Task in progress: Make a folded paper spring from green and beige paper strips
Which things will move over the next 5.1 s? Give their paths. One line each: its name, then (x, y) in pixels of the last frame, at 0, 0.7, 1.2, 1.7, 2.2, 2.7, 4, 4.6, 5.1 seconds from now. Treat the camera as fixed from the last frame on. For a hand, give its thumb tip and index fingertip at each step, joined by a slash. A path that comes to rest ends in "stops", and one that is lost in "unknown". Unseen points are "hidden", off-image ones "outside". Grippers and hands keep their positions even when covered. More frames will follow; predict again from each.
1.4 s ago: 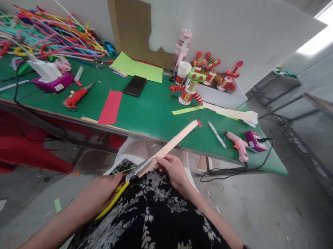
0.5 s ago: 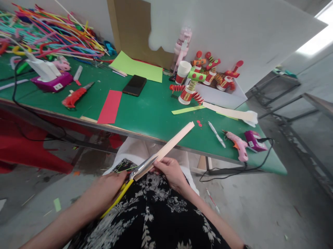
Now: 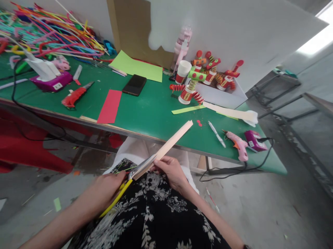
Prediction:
yellow-handled scissors: (129, 179) (130, 178) (131, 177) (131, 177) (127, 177) (131, 175) (133, 174) (135, 173) (138, 171)
left hand: (122, 184)/(126, 180) (123, 181)/(126, 176) (124, 184)/(128, 178) (124, 184)/(127, 178) (115, 179)/(118, 177) (123, 178)/(126, 173) (126, 182)/(130, 176) (127, 181)/(131, 174) (131, 177)/(136, 171)
right hand: (153, 158)/(152, 163) (155, 155)/(154, 162) (155, 156)/(153, 163) (154, 157)/(153, 163) (159, 151)/(158, 153) (159, 152)/(158, 154) (156, 154)/(156, 157) (159, 152)/(157, 159) (158, 155)/(157, 161)

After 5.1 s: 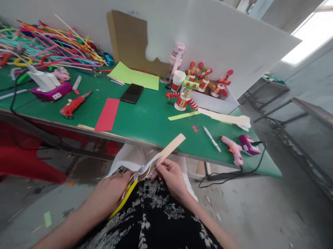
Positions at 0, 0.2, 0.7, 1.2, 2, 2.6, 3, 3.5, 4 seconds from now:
yellow-handled scissors: (134, 178) (134, 179) (134, 179) (135, 179) (135, 178) (136, 178) (139, 176) stops
left hand: (127, 185)/(133, 179) (126, 185)/(132, 179) (126, 185)/(131, 182) (128, 185)/(132, 180) (127, 184)/(133, 178) (128, 184)/(132, 179) (134, 180)/(135, 177) (135, 178)/(137, 174) (131, 181)/(136, 177)
right hand: (154, 162)/(153, 167) (154, 161)/(153, 167) (155, 161)/(153, 167) (159, 158)/(157, 162) (157, 160)/(155, 165) (160, 155)/(158, 161) (159, 158)/(159, 166) (158, 160)/(157, 166) (158, 160)/(158, 168)

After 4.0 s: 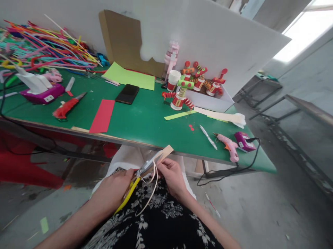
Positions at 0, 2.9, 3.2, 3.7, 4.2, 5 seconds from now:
beige paper strip: (158, 159) (175, 157) (172, 166) (172, 152) (153, 152) (151, 145)
yellow-handled scissors: (137, 176) hidden (79, 112) (88, 107) (84, 111) (84, 111)
thin green paper offcut: hidden (117, 190) (117, 190) (117, 190) (117, 190) (113, 178)
right hand: (154, 160)/(155, 167) (195, 148)/(192, 152) (193, 153)/(189, 157) (188, 136)/(186, 141) (177, 121)/(177, 126) (174, 123)/(175, 127)

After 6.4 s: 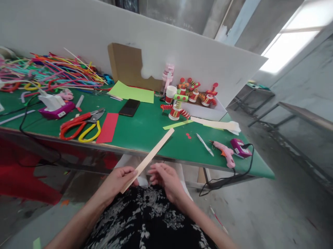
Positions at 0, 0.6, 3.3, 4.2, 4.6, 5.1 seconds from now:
beige paper strip: (148, 160) (151, 159) (160, 158) (164, 155) stops
yellow-handled scissors: (91, 125) (91, 125) hidden (137, 184) stops
left hand: (143, 170)/(138, 181) (120, 178)/(122, 187) unknown
right hand: (157, 161)/(154, 166) (146, 158)/(146, 164) (154, 160)/(155, 165) (154, 163)/(155, 166) stops

